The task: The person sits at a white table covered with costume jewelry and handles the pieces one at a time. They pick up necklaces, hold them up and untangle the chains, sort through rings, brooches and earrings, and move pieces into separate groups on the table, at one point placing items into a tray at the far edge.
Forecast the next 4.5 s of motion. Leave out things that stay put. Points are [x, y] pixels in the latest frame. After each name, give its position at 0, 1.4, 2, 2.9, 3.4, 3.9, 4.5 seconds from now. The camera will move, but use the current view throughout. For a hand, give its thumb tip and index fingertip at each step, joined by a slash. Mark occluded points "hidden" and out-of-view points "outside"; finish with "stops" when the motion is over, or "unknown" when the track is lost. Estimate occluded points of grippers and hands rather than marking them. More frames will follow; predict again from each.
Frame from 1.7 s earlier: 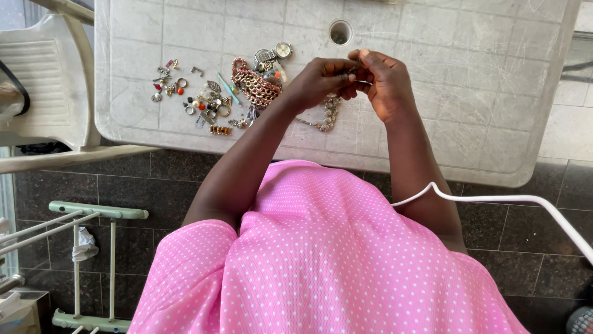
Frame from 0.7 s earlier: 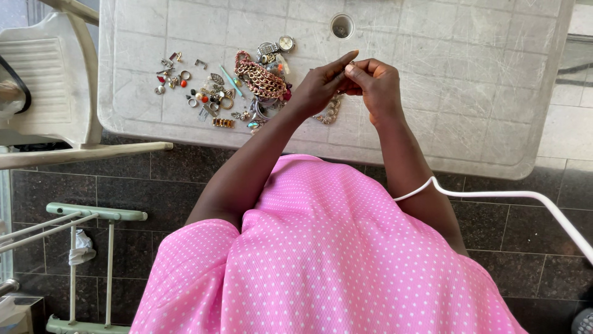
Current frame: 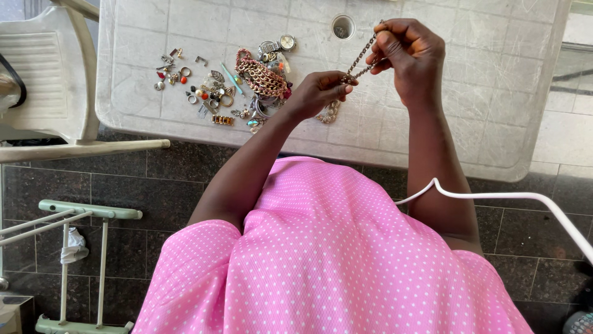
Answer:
bronze leaf-pendant chain necklace: [352, 76] [334, 85] [341, 20] outside outside outside outside
left hand: [351, 89]/[354, 85] [309, 84]/[320, 86] [322, 42]/[322, 40] outside outside outside outside
right hand: [382, 33]/[378, 30] [460, 18]/[452, 23] outside outside outside outside [376, 9]/[374, 1]

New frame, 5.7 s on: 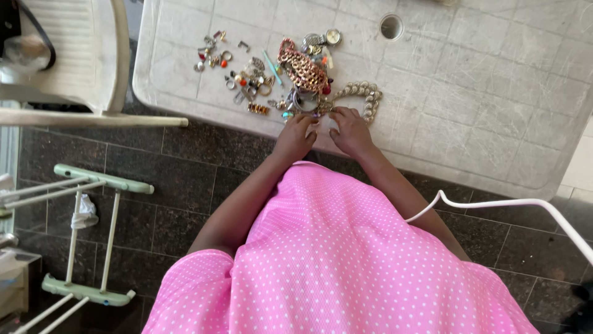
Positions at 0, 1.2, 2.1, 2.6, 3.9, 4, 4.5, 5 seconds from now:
pink and gold chain necklace with magenta flowers: [302, 67] [324, 68] [318, 81] [311, 85] [297, 81] [295, 80] [300, 70] [300, 70]
left hand: [315, 134]/[316, 121] [308, 133]/[310, 124] [305, 124]/[308, 117] [306, 118]/[303, 101] [289, 104]/[279, 84] [289, 103]/[281, 83] [322, 114]/[328, 103] [321, 112]/[326, 94]
right hand: [332, 131]/[331, 116] [345, 87]/[351, 72] [337, 90]/[341, 89] [317, 98]/[321, 95] [308, 118]/[301, 99] [312, 116]/[303, 101] [364, 96]/[363, 87] [354, 95]/[356, 93]

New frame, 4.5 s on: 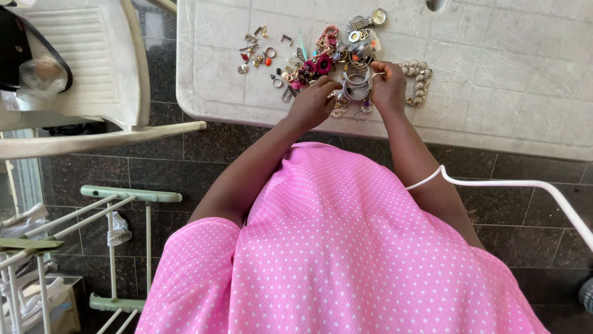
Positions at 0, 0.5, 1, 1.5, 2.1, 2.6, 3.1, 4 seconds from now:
gold looped earrings: [372, 76] [364, 70] [358, 67] [355, 71] [360, 66] [368, 64] [365, 77] [371, 78]
thin silver hoop: [356, 77] [356, 77] [349, 73] [345, 73] [341, 76] [343, 75] [309, 75] [309, 75]
left hand: [334, 99]/[339, 86] [332, 96]/[335, 76] [334, 83]/[337, 73] [340, 72]/[345, 59] [330, 75]/[334, 71] [334, 80]/[336, 62] [360, 77]/[360, 66] [367, 84]/[365, 72]
right hand: [375, 73]/[373, 63] [365, 73]/[367, 70] [369, 67]/[365, 64] [365, 71]/[361, 65] [370, 68]/[367, 62] [376, 71]/[374, 63] [373, 79]/[371, 70] [379, 85]/[381, 66]

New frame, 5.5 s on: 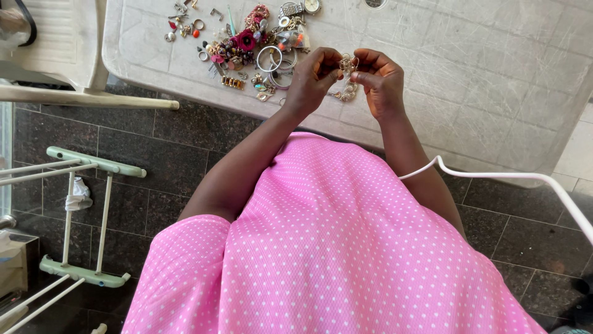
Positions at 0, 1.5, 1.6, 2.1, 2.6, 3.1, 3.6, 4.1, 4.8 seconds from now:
gold looped earrings: [347, 65] outside outside outside outside hidden hidden hidden hidden
left hand: [342, 71]/[339, 58] outside outside outside outside outside [321, 87]/[321, 82] [324, 102]/[324, 90] [328, 103]/[329, 93]
right hand: [354, 75]/[357, 53] outside outside outside outside [349, 52]/[348, 46] [344, 97]/[339, 85] [345, 98]/[343, 89] [341, 100]/[346, 91]

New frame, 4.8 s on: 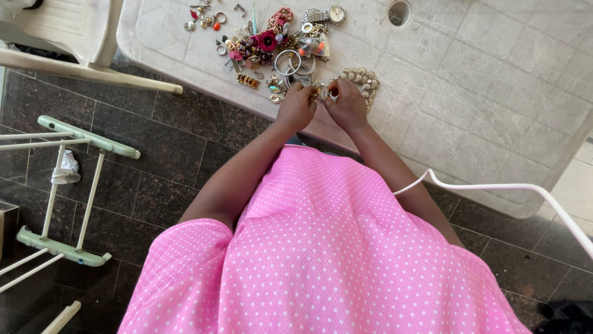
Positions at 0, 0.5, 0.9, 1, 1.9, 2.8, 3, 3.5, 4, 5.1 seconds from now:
small gold earring: [320, 91] [331, 87] [334, 86] [334, 84] [342, 77] [347, 70] [351, 68] [377, 26] outside hidden
left hand: [314, 101]/[315, 91] [328, 89]/[328, 89] [332, 86]/[331, 86] [332, 85]/[332, 86] [336, 82]/[343, 76] [344, 69]/[347, 76] [347, 63]/[350, 70] [375, 26]/[373, 25] outside [374, 17]/[376, 11]
right hand: [327, 99]/[332, 91] [337, 92]/[338, 82] [336, 86]/[335, 82] [336, 84]/[336, 80] [348, 80]/[347, 71] [356, 72]/[353, 64] [359, 65]/[356, 60] [382, 27]/[381, 23] outside [378, 18]/[375, 15]

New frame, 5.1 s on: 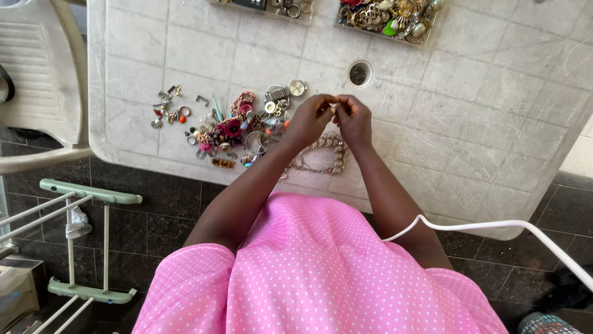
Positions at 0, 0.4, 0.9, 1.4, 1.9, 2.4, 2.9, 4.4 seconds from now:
silver beaded statement necklace: [323, 153] [323, 153] [323, 153] [323, 153] [323, 153] [334, 157] [329, 165] [316, 162]
pearl drop earring: hidden hidden hidden hidden hidden [300, 183] [308, 197] [324, 201]
left hand: [331, 110]/[333, 100] [291, 164]/[295, 156] [280, 193]/[281, 185] [289, 204]/[290, 196] [286, 200]/[287, 192] [292, 185]/[294, 179] [305, 202]/[308, 194] [314, 213]/[322, 196]
right hand: [337, 104]/[334, 99] [321, 168]/[318, 162] [328, 197]/[324, 193] [313, 189]/[309, 182] [312, 179]/[314, 176] [311, 192]/[309, 184] [313, 207]/[312, 194] [328, 182]/[326, 178]

